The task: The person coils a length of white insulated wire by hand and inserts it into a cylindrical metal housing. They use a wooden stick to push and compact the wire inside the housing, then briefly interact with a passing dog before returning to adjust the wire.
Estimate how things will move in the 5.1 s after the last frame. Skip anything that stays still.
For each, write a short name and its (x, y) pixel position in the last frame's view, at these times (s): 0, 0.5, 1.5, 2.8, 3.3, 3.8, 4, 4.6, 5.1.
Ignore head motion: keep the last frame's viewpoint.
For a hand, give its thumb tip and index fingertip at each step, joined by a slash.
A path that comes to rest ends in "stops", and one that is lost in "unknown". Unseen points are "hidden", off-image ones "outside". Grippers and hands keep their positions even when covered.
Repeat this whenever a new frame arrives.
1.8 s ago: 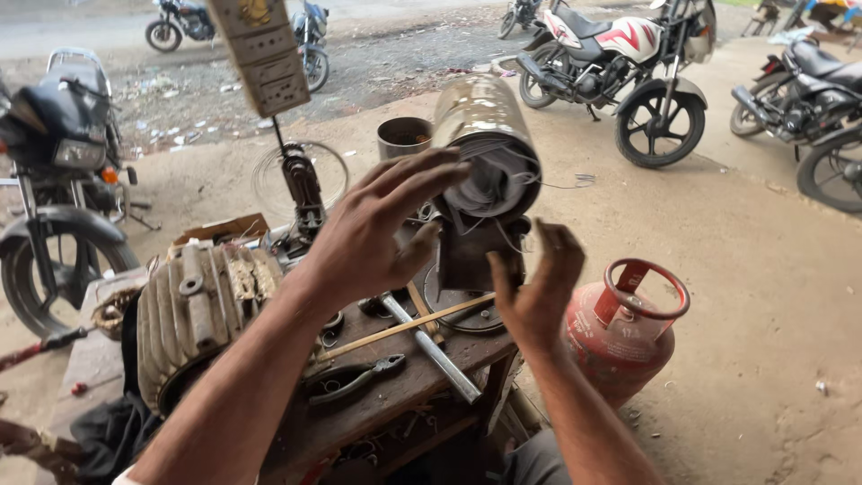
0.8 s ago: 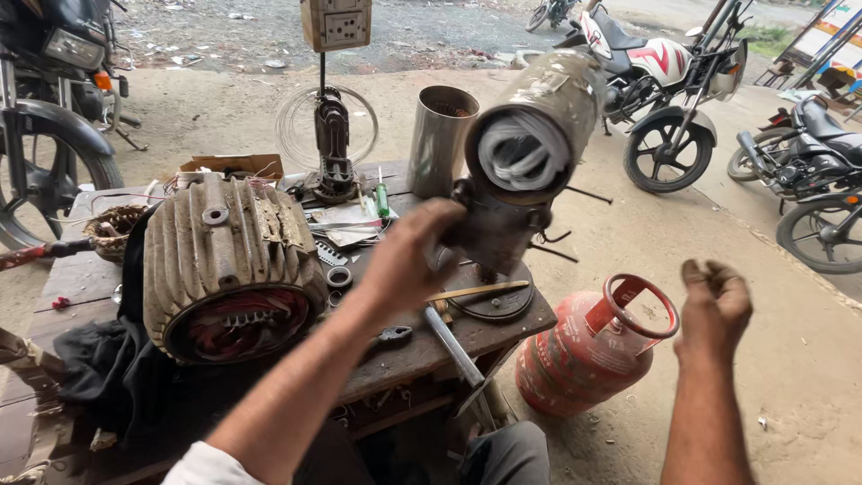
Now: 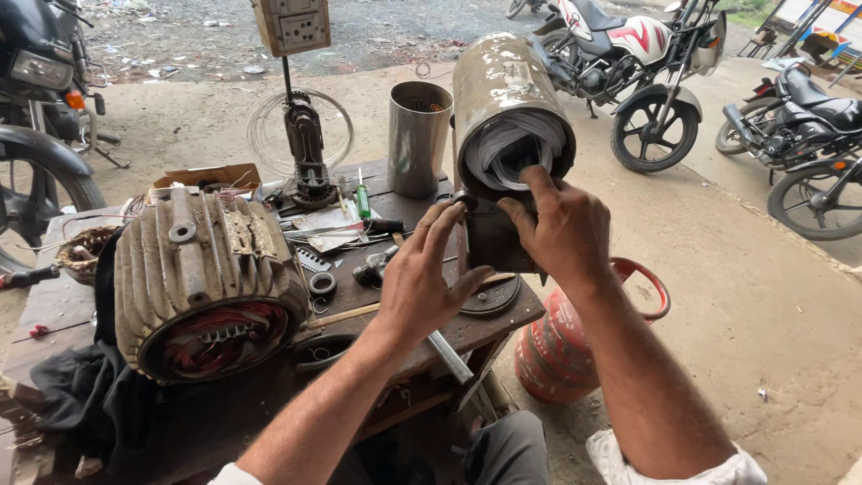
white insulated wire coil: (517, 152) (531, 148) (526, 159) (518, 152) (516, 152) (541, 152) (519, 152) (508, 148) (516, 148)
long flat wooden stick: (384, 304) (384, 304) (421, 297) (690, 317) (714, 280) (716, 271) (711, 258) (657, 205) (690, 248)
left hand: (485, 270)/(454, 203) (490, 155)/(529, 81) (530, 141)/(529, 61) (503, 149)/(531, 77) (496, 135)/(519, 83) (496, 202)/(488, 167) (506, 225)/(497, 176) (488, 217)/(482, 164) (498, 220)/(486, 163)
right hand: (499, 198)/(525, 174) (499, 193)/(529, 168) (423, 319)/(431, 302) outside/(773, 383) outside/(783, 322) (688, 216)/(611, 202) (690, 193)/(610, 191) (648, 133)/(580, 150) (670, 164)/(610, 192)

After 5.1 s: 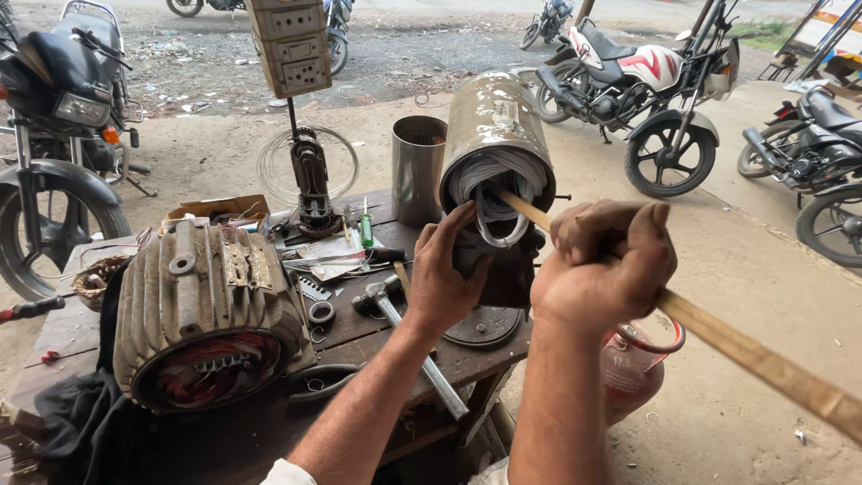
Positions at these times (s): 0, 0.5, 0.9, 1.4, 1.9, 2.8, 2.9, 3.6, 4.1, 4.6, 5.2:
white insulated wire coil: (498, 190) (498, 193) (497, 188) (477, 184) (483, 189) (489, 190) (486, 188) stops
long flat wooden stick: (680, 310) (699, 363) (718, 272) (645, 238) (647, 256) (627, 274) (629, 276) (594, 344) (666, 317) (668, 299) (660, 273)
left hand: (486, 262)/(470, 204) (489, 250)/(482, 209) (473, 236)/(478, 217) (465, 237)/(463, 205) (483, 242)/(474, 216) (487, 247)/(488, 220) (486, 246)/(485, 219) (493, 244)/(482, 215) (500, 230)/(477, 222) (483, 225)/(485, 215) (475, 235)/(480, 206)
right hand: (657, 214)/(593, 241) (716, 289)/(623, 289) (694, 178)/(614, 190) (564, 161)/(532, 177) (681, 170)/(578, 205) (596, 188)/(545, 198) (592, 189)/(541, 198) (659, 310)/(556, 293) (672, 253)/(573, 245) (655, 229)/(559, 231) (666, 206)/(566, 217)

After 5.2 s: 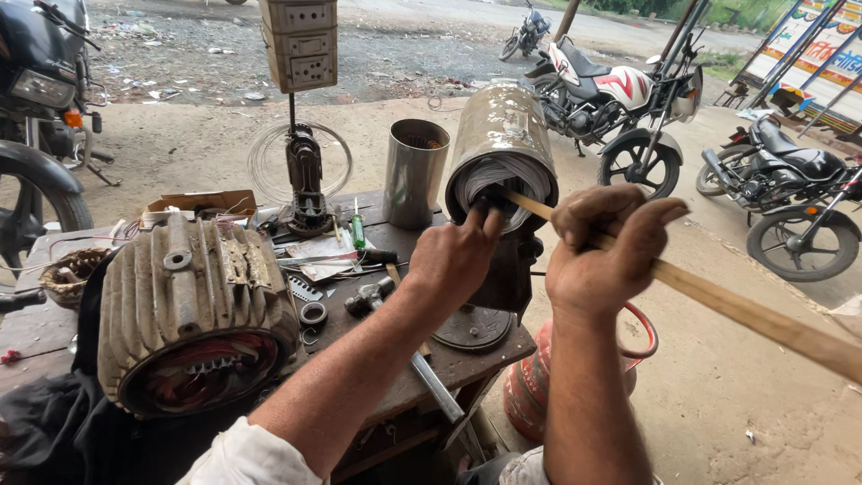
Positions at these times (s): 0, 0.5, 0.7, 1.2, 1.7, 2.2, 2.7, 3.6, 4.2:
white insulated wire coil: (501, 191) (502, 188) (501, 188) (502, 187) (502, 196) (504, 191) (495, 193) (530, 195) (508, 199)
rusty metal swivel stand: (501, 272) (501, 272) (501, 272) (501, 272) (501, 272) (486, 269) (479, 271) (503, 276) (505, 273)
long flat wooden stick: (680, 280) (664, 273) (645, 295) (659, 323) (680, 320) (709, 359) (708, 387) (701, 365) (686, 265)
left hand: (482, 240)/(488, 212) (488, 231)/(489, 213) (489, 234)/(492, 210) (496, 235)/(500, 211) (448, 230)/(437, 195) (477, 203)/(472, 132) (471, 178)/(523, 134) (530, 173)/(543, 131) (509, 297)/(510, 291)
right hand: (689, 218)/(588, 226) (698, 220)/(591, 233) (621, 201)/(557, 212) (626, 217)/(559, 234) (667, 247)/(583, 258) outside/(731, 395) outside/(776, 460) (749, 343)/(631, 305) (703, 196)/(602, 219)

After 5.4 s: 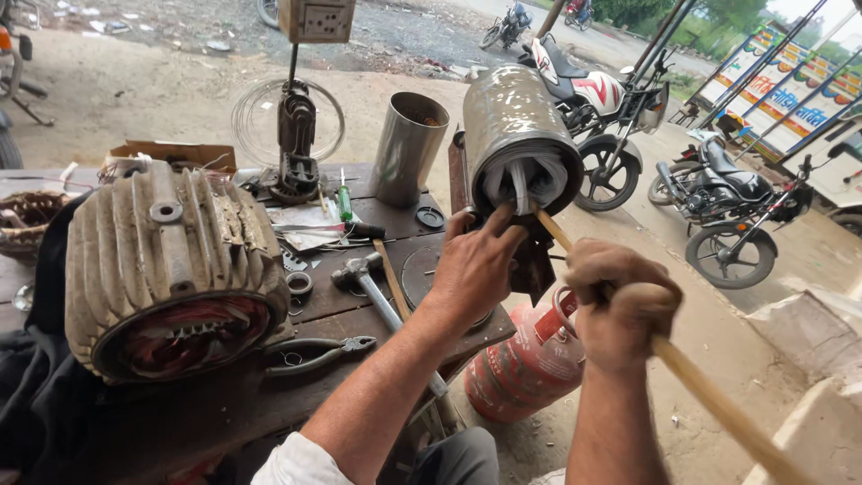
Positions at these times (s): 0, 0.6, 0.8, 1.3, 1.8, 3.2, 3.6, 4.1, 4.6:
white insulated wire coil: (524, 178) (528, 179) (529, 180) (525, 186) (525, 186) (524, 177) (499, 181) (518, 178) (511, 175)
rusty metal swivel stand: (515, 256) (515, 256) (515, 256) (515, 256) (515, 256) (495, 253) (493, 254) (501, 259) (501, 259)
long flat wooden stick: (667, 350) (760, 375) (792, 376) (621, 378) (487, 343) (533, 227) stops
left hand: (503, 260)/(520, 235) (512, 271)/(524, 236) (503, 275)/(522, 239) (448, 282)/(447, 257) (425, 478)/(412, 405) (517, 168)/(555, 103) (479, 178)/(493, 119) (500, 229)/(509, 185) (493, 204)/(496, 179)
right hand: (671, 307)/(582, 288) (703, 291)/(604, 284) (800, 359)/(670, 324) (734, 401)/(649, 388) (463, 330)/(441, 346) (522, 183)/(570, 140) (524, 143)/(523, 124) (531, 222)/(533, 204) (524, 216)/(537, 222)

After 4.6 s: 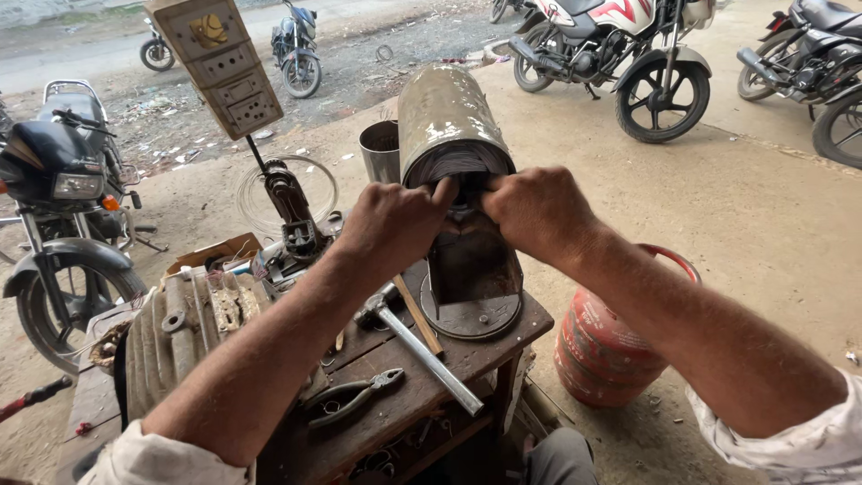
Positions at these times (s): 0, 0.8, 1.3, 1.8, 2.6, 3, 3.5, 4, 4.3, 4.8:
left hand: (445, 214)/(438, 189) (435, 230)/(458, 204) (441, 223)/(456, 204) (455, 210)/(455, 202) (435, 230)/(433, 221) (465, 236)/(440, 202) (460, 253)/(455, 223) (466, 240)/(437, 183) (463, 234)/(430, 183) (458, 234)/(432, 189)
right hand: (484, 214)/(502, 215) (501, 227)/(480, 199) (495, 229)/(478, 196) (477, 227)/(476, 197) (472, 231)/(472, 196) (478, 232)/(473, 196) (478, 231)/(473, 195) (479, 216)/(482, 206) (485, 222)/(484, 218) (473, 230)/(475, 211)

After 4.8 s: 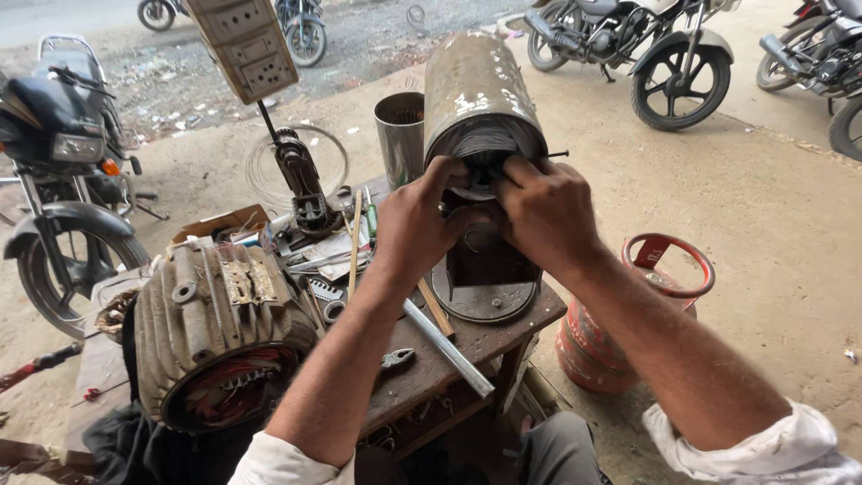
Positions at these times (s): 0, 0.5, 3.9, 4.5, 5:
cylindrical metal motor housing: (482, 113) (482, 111) (457, 125) (489, 114) (491, 115)
white insulated wire coil: (485, 159) (486, 153) (405, 151) (418, 145) (411, 142)
rusty metal swivel stand: (488, 256) (488, 243) (475, 205) stops
left hand: (482, 215)/(459, 166) (471, 202)/(452, 96) (436, 271)/(400, 226) (416, 277)/(393, 231) (409, 270)/(381, 221)
right hand: (497, 211)/(501, 192) (492, 192)/(540, 106) unknown

